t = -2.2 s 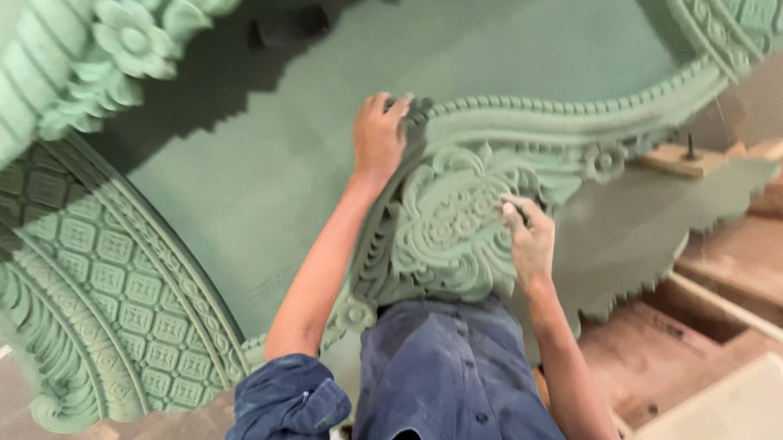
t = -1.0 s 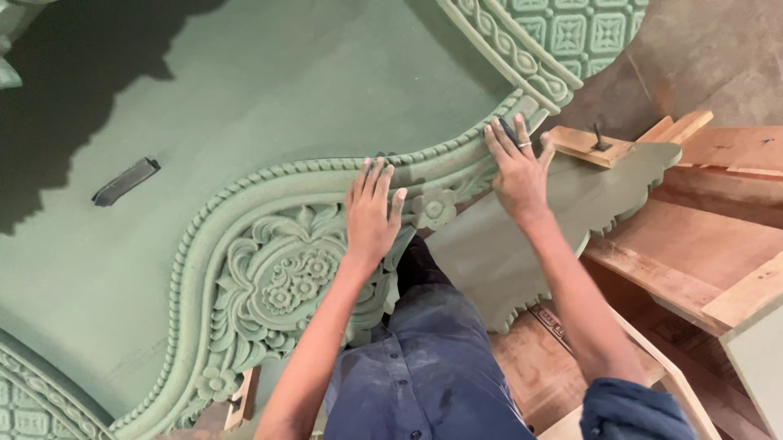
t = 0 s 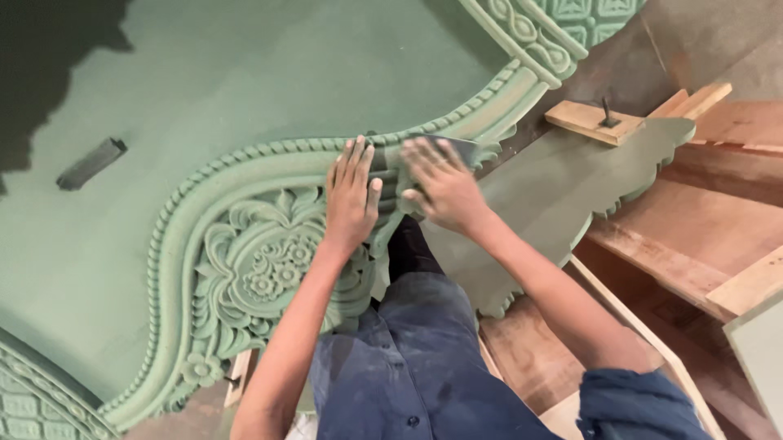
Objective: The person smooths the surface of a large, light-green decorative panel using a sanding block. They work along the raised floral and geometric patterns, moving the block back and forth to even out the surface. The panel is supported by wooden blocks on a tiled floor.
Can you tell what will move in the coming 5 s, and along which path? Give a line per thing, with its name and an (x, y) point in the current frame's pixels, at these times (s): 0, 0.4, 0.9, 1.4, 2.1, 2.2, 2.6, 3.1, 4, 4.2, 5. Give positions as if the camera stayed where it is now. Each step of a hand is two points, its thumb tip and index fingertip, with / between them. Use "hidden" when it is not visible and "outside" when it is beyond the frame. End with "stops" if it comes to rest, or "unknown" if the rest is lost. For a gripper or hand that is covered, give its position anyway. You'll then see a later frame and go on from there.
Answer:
dark gray folded sandpaper pad: (445, 150) (402, 143) (276, 170) (214, 188) (148, 241) (154, 235) (158, 212) (192, 185) (431, 161) (382, 159) (486, 128)
left hand: (377, 171)/(370, 138) (307, 217)/(288, 191) (236, 248)/(217, 228) (185, 274)/(160, 260) (157, 301)/(134, 290) (157, 299)/(134, 290) (162, 289)/(136, 281) (180, 227)/(143, 204) (322, 214)/(291, 180) (358, 207)/(332, 170) (330, 178)/(295, 145)
right hand: (408, 179)/(406, 136) (378, 200)/(362, 156) (277, 219)/(245, 181) (241, 233)/(204, 198) (182, 279)/(143, 251) (185, 269)/(149, 240) (163, 259)/(146, 215) (197, 218)/(181, 177) (399, 196)/(400, 151) (372, 208)/(356, 173) (439, 146)/(446, 101)

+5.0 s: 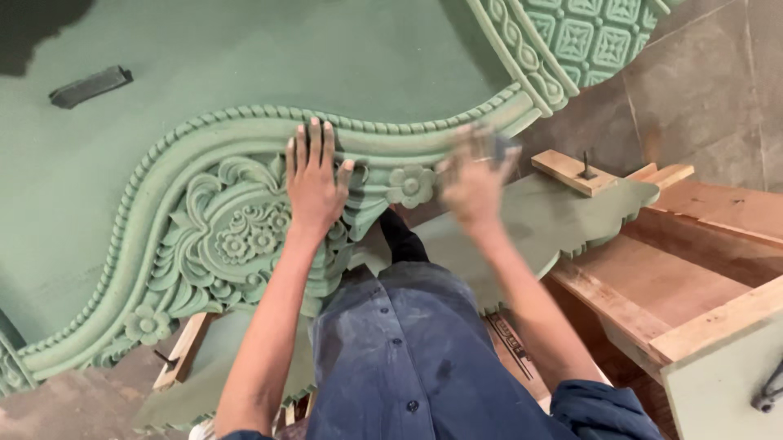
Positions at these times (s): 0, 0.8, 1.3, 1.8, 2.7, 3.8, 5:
dark gray folded sandpaper pad: (492, 149) (233, 136) (147, 138) (148, 138) (123, 200) (82, 308) (87, 305)
left hand: (348, 159)/(325, 121) (207, 225)/(176, 209) (132, 270)/(103, 260) (122, 277)/(99, 265) (113, 283)/(96, 271) (45, 365)/(47, 349) (65, 386)/(66, 370)
right hand: (448, 156)/(464, 119) (221, 179)/(198, 142) (159, 188)/(130, 153) (145, 171)/(118, 137) (142, 240)/(114, 226) (98, 331)/(66, 314) (117, 329)/(82, 321)

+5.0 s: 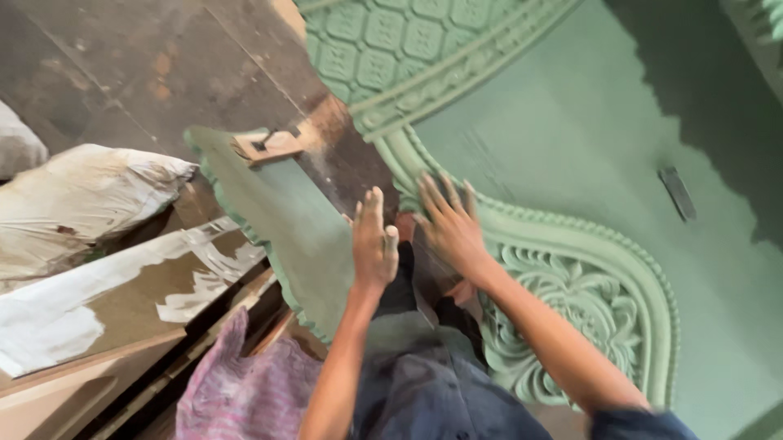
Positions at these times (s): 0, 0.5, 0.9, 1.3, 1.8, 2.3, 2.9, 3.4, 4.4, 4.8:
dark gray folded sandpaper pad: (445, 193) (480, 233) (553, 271) (589, 289) (621, 327) (615, 403) (601, 369) (607, 388) (603, 433) outside
left hand: (392, 222)/(374, 186) (415, 282)/(396, 239) (437, 327)/(416, 284) (496, 280)/(485, 242) (504, 276)/(494, 239) (504, 278)/(495, 245) (596, 396)/(606, 363) (599, 419)/(614, 389) outside/(642, 421) outside
right hand: (419, 221)/(421, 185) (456, 258)/(453, 222) (523, 299)/(519, 261) (560, 313)/(563, 275) (584, 338)/(591, 305) (579, 396)/(608, 374) (574, 377)/(603, 358) (578, 407)/(599, 383) (573, 438)/(597, 422) outside

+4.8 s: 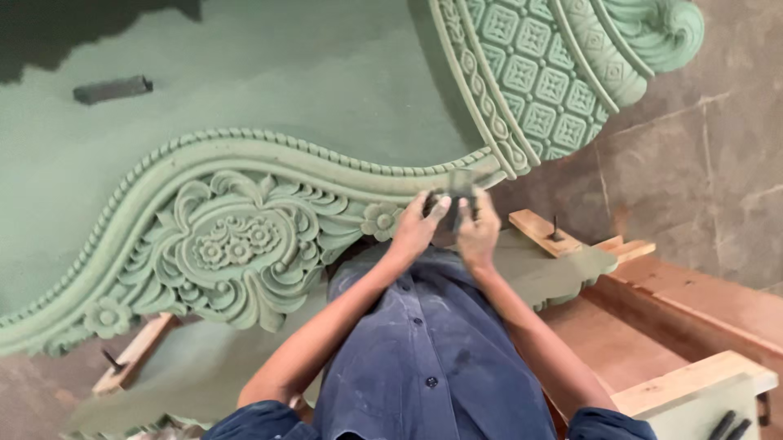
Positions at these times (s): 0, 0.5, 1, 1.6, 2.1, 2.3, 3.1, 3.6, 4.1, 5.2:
dark gray folded sandpaper pad: (456, 196) (472, 188) (479, 194) (508, 195) (482, 166) (481, 171) (484, 161) (366, 187) (371, 191) (372, 203)
left hand: (446, 201)/(439, 196) (483, 204)/(459, 179) (471, 204)/(470, 177) (453, 185)/(455, 170) (450, 191)/(459, 165) (459, 188)/(467, 168) (464, 186)/(466, 171) (354, 208)/(359, 194) (356, 211)/(364, 193) (346, 238)/(332, 222)
right hand: (462, 203)/(468, 189) (480, 205)/(472, 203) (488, 203)/(482, 183) (501, 186)/(499, 183) (481, 186)/(476, 160) (484, 185)/(477, 165) (481, 189)/(474, 172) (390, 210)/(376, 184) (386, 207)/(372, 186) (400, 213)/(374, 200)

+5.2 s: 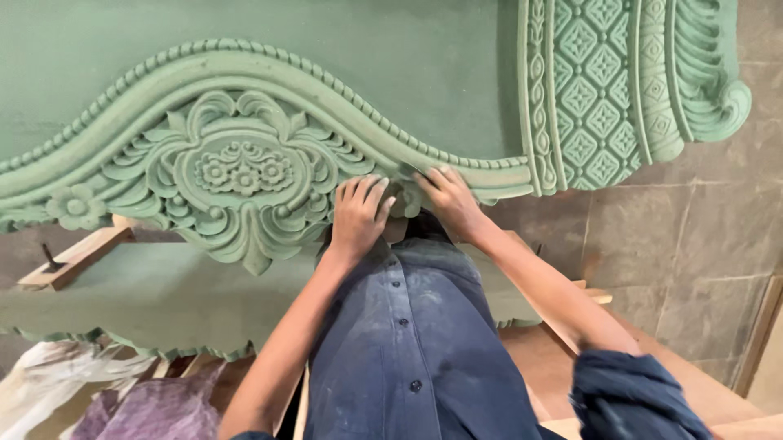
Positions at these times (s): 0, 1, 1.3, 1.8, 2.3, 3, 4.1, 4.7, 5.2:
dark gray folded sandpaper pad: (417, 176) (460, 178) (450, 170) (387, 128) (340, 96) (363, 105) (261, 136) (125, 213) (160, 216)
left hand: (389, 200)/(383, 180) (417, 194)/(404, 180) (420, 194)/(407, 183) (416, 198)/(402, 186) (369, 200)/(353, 191) (306, 194)/(291, 187) (215, 258)/(201, 257) (199, 277)/(188, 276) (208, 288)/(197, 287)
right hand: (439, 196)/(421, 174) (471, 197)/(458, 170) (466, 186)/(451, 170) (401, 149)/(385, 130) (351, 111)/(340, 99) (373, 111)/(361, 99) (285, 129)/(244, 136) (142, 219)/(114, 218) (175, 217)/(162, 209)

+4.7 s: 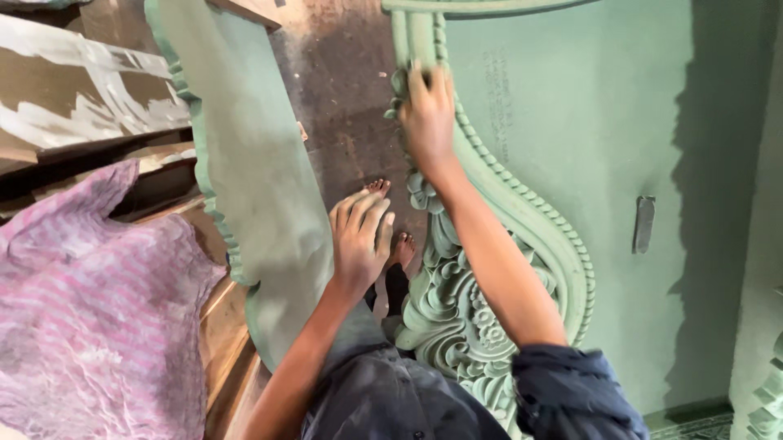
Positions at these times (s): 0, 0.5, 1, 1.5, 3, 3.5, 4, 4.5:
dark gray folded sandpaper pad: (422, 73) (427, 119) (432, 129) (417, 120) (493, 181) (526, 326) (514, 422) (505, 399)
left hand: (390, 215)/(386, 201) (381, 229)/(377, 215) (376, 228)/(369, 213) (376, 221)/(368, 208) (458, 216)/(473, 188) (534, 263)/(563, 250) (533, 272)/(562, 265) (529, 271)/(559, 256)
right hand: (416, 91)/(414, 62) (431, 138)/(440, 124) (429, 134)/(440, 127) (418, 114)/(423, 116) (498, 210)/(496, 196) (517, 333)/(522, 325) (502, 422)/(514, 411) (481, 377)/(508, 382)

